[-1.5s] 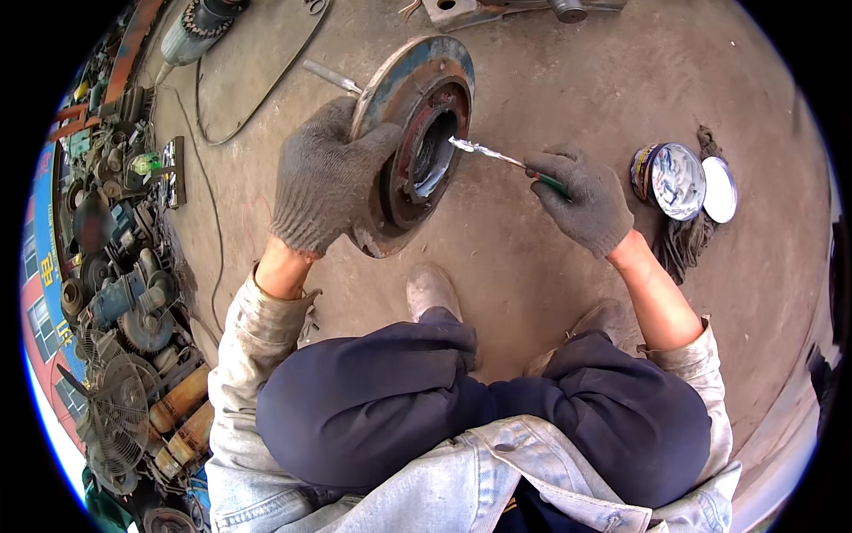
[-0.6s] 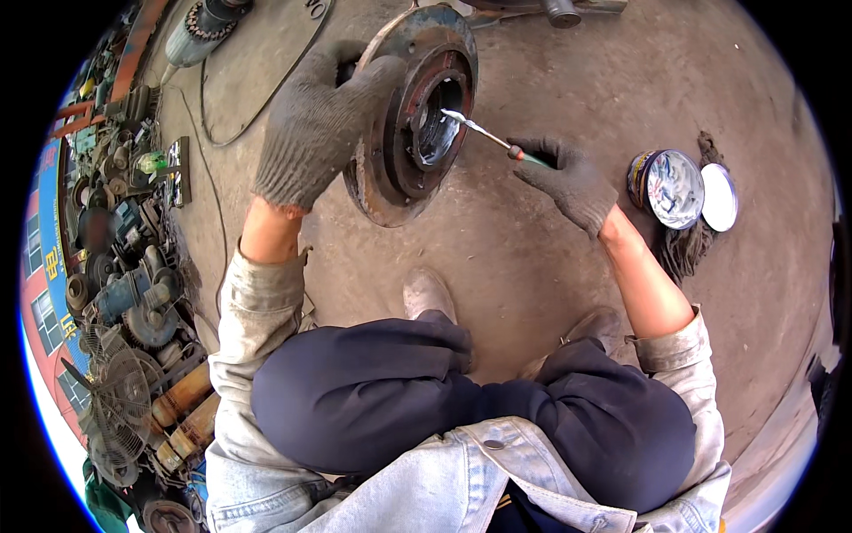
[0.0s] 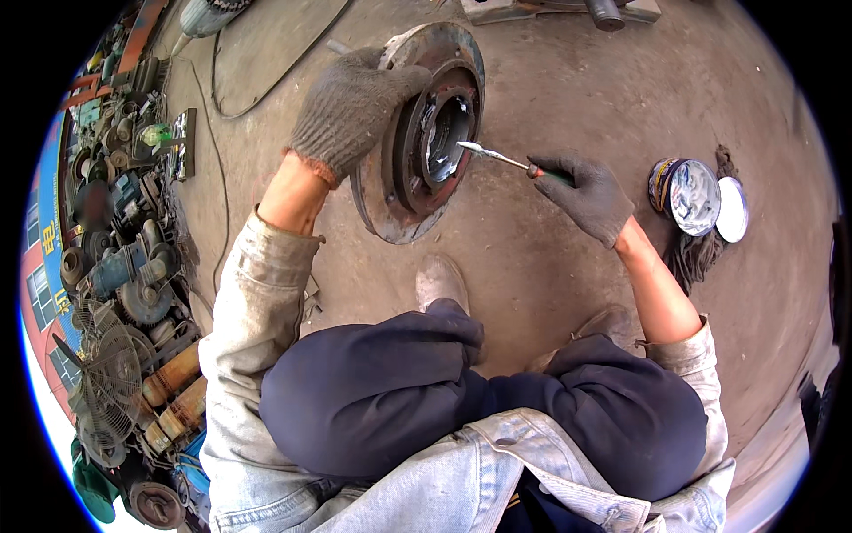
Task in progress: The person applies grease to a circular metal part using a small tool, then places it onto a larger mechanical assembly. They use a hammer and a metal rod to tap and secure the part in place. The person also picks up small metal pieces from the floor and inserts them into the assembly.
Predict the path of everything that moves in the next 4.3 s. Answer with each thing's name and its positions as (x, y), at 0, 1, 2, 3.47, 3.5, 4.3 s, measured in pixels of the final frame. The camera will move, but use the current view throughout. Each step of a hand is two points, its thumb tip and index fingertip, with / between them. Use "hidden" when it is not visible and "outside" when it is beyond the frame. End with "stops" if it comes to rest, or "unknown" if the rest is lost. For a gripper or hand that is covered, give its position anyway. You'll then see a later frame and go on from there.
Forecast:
round metal motor end cover: (422, 133) (433, 122) (434, 117) (421, 112) (422, 110) (411, 108)
green-handled screwdriver: (522, 165) (497, 152) (513, 134) (505, 139) (520, 142) (470, 144)
left hand: (422, 72)/(409, 76) (451, 28)/(426, 31) (456, 14)/(443, 29) (422, 7)/(401, 28) (423, 6)/(403, 28) (404, 8)/(395, 23)
right hand: (539, 182)/(536, 160) (535, 174)/(512, 159) (525, 137)/(521, 141) (534, 154)/(521, 140) (543, 158)/(530, 146) (478, 162)/(484, 150)

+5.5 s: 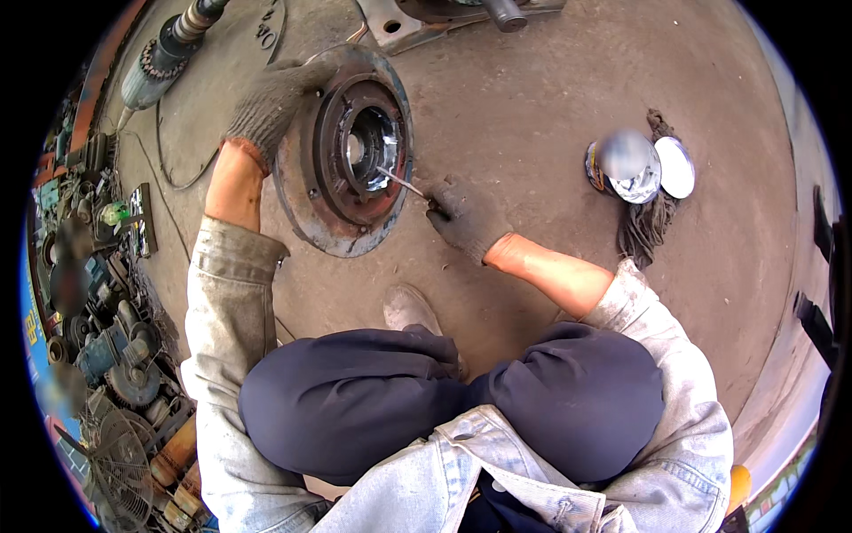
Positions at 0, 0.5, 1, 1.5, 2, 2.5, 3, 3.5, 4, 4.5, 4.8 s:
round metal motor end cover: (346, 151) (339, 165) (339, 161) (337, 161) (340, 161) (373, 174) (355, 175) (336, 177) (316, 180) (377, 174) (373, 136)
green-handled screwdriver: (419, 193) (717, 214) (690, 183) (648, 145) (600, 138) (627, 134) (198, 82) (243, 197) (231, 193) stops
blue grease can: (624, 168) (624, 168) (624, 168) (624, 168) (624, 168) (613, 166) (209, 116) (255, 190) (249, 194) stops
round grease can lid: (675, 168) (675, 168) (665, 162) (628, 164) (616, 151) (628, 159) (224, 78) (251, 193) (236, 195) stops
left hand: (322, 65)/(328, 75) (296, 81)/(300, 95) (301, 79)/(303, 91) (311, 79)/(314, 91) (313, 80)/(318, 87) (378, 83)/(363, 86) (402, 88)/(408, 81) (430, 129)/(430, 103) (288, 114)/(306, 119) (309, 85)/(324, 99) (277, 96)/(281, 126)
right hand: (434, 210)/(428, 196) (705, 196)/(702, 200) (673, 189)/(683, 175) (634, 161)/(638, 142) (609, 155)/(614, 134) (621, 183)/(643, 123) (240, 103)/(183, 64) (272, 213)/(229, 179) (444, 155)/(449, 140) (432, 244)/(420, 193) (459, 129)/(437, 118)

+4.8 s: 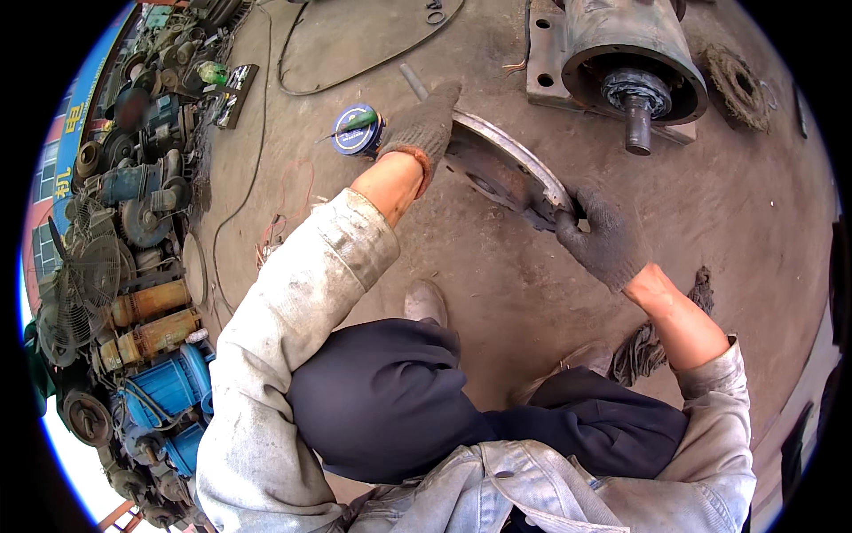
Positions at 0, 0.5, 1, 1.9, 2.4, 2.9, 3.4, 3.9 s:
round metal motor end cover: (503, 171) (503, 172) (622, 196) (672, 192) (664, 214) (651, 207) (649, 234) (648, 232)
left hand: (449, 86)/(433, 104) (413, 156)/(416, 144) (560, 153)/(549, 116) (599, 181)/(585, 175) (639, 190)/(620, 176) (569, 200)/(558, 176) (567, 240)/(550, 225) (578, 221)/(587, 203)
right hand: (567, 213)/(558, 194) (595, 175)/(583, 148) (685, 205)/(691, 187) (740, 219)/(741, 209) (709, 225)/(703, 209) (720, 241)/(707, 215) (714, 242)/(706, 230) (713, 256)/(704, 248)

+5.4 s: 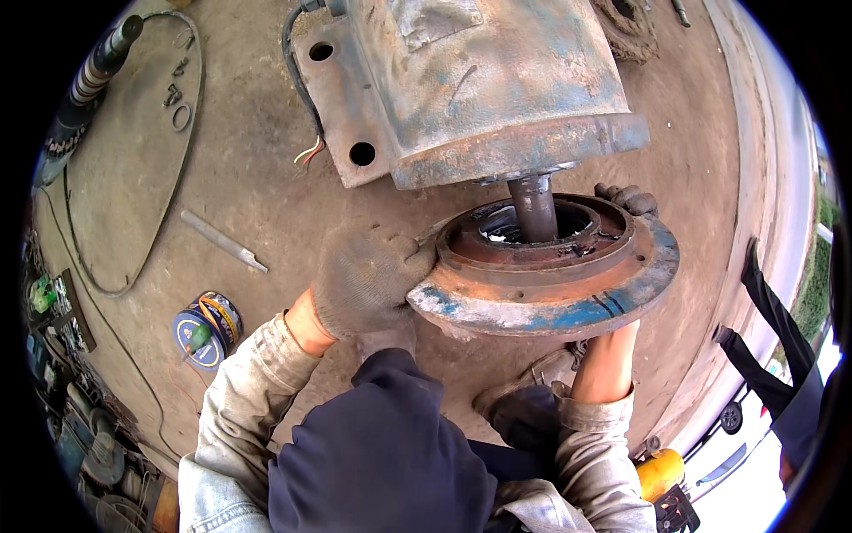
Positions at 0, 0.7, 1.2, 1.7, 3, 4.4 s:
round metal motor end cover: (543, 264) (544, 238) (545, 244) (550, 254) (527, 182) (588, 183)
left hand: (416, 301)/(424, 255) (412, 256)/(418, 223) (407, 272)/(410, 225) (410, 276)/(414, 230) (427, 222)/(407, 188) outside
right hand: (644, 237)/(631, 211) (648, 194)/(638, 172) (643, 202)/(633, 178) (631, 208)/(622, 183) (628, 151)/(624, 119) outside

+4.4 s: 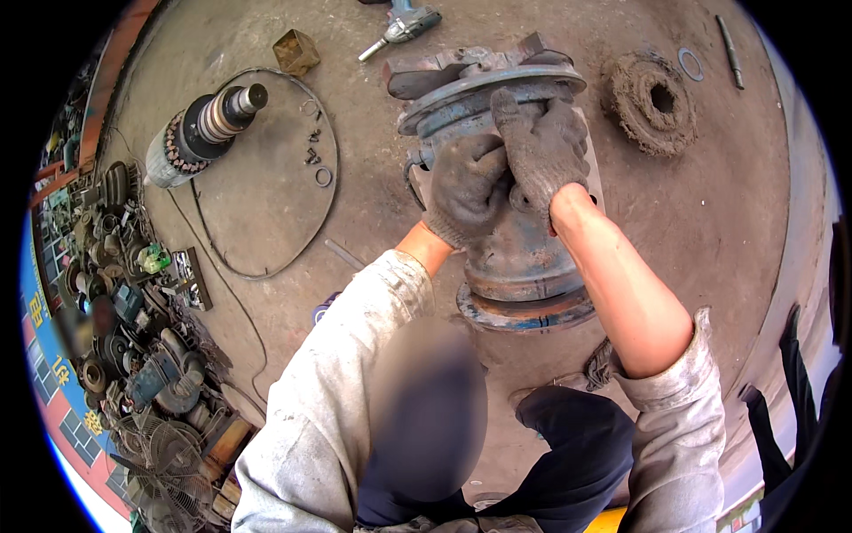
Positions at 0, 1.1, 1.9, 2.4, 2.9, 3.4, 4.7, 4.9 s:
silver metal hammer: hidden outside outside (436, 282) (465, 437) (464, 429) (525, 475) (576, 430)
blue cordless impact wrench: (403, 19) (403, 19) (403, 19) (403, 19) (403, 19) (403, 19) (314, 9) (206, 133)
left hand: (507, 174)/(517, 157) outside outside (362, 212)/(364, 261) (321, 126)/(314, 105) (327, 194)/(326, 179) (283, 58)/(311, 23) (191, 226)/(208, 160)
right hand: (488, 106)/(555, 102) (509, 195)/(571, 182) (523, 138)/(566, 117) (504, 305)/(509, 276) (464, 470)/(488, 465) (450, 467)/(476, 459) (509, 505)/(517, 503) (562, 463)/(565, 459)

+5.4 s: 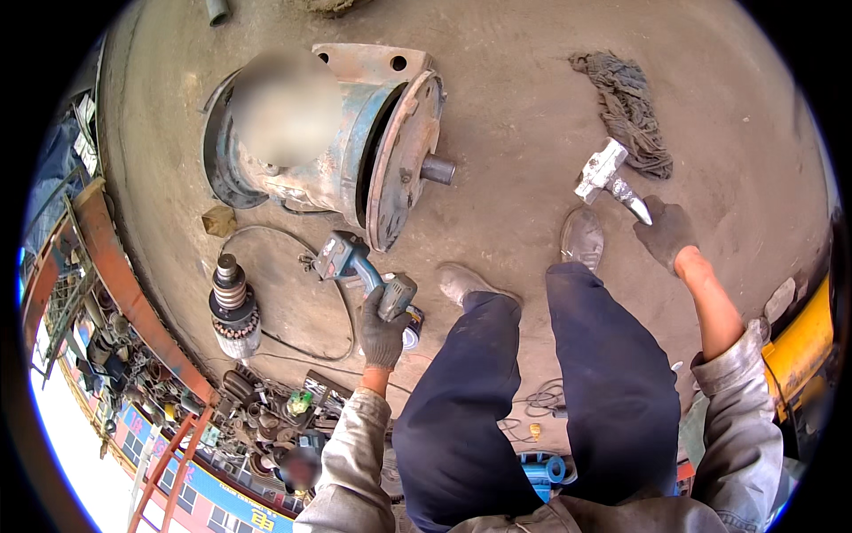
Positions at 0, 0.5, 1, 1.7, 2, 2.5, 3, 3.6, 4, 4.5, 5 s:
round metal motor end cover: (405, 160) (405, 160) (405, 160) (405, 160) (417, 155) (420, 156) (414, 155) (388, 153) (391, 156) (383, 157) (380, 153)
silver metal hammer: (620, 189) (595, 137) (583, 130) (577, 140) (577, 146) (580, 146) (570, 134) (501, 159) (467, 200) (466, 183) (486, 194)
blue cordless impact wrench: (366, 273) (375, 234) (361, 245) (367, 262) stops
left hand: (403, 316)/(377, 292) (424, 252)/(397, 243) (406, 249)/(382, 246) (407, 225)/(330, 165) (401, 217)/(346, 154) (396, 211)/(352, 155) (387, 194)/(347, 147) (349, 188)/(322, 146) (352, 195)/(322, 149) (337, 188)/(318, 145) (337, 176)/(314, 145)
right hand: (643, 226)/(646, 216) (602, 159)/(608, 153) (589, 153)/(598, 143) (584, 163)/(593, 152) (584, 167)/(593, 157) (583, 168)/(593, 158) (579, 165)/(583, 150) (483, 166)/(482, 166) (446, 210)/(449, 210) (446, 196)/(449, 196) (457, 205)/(460, 206)

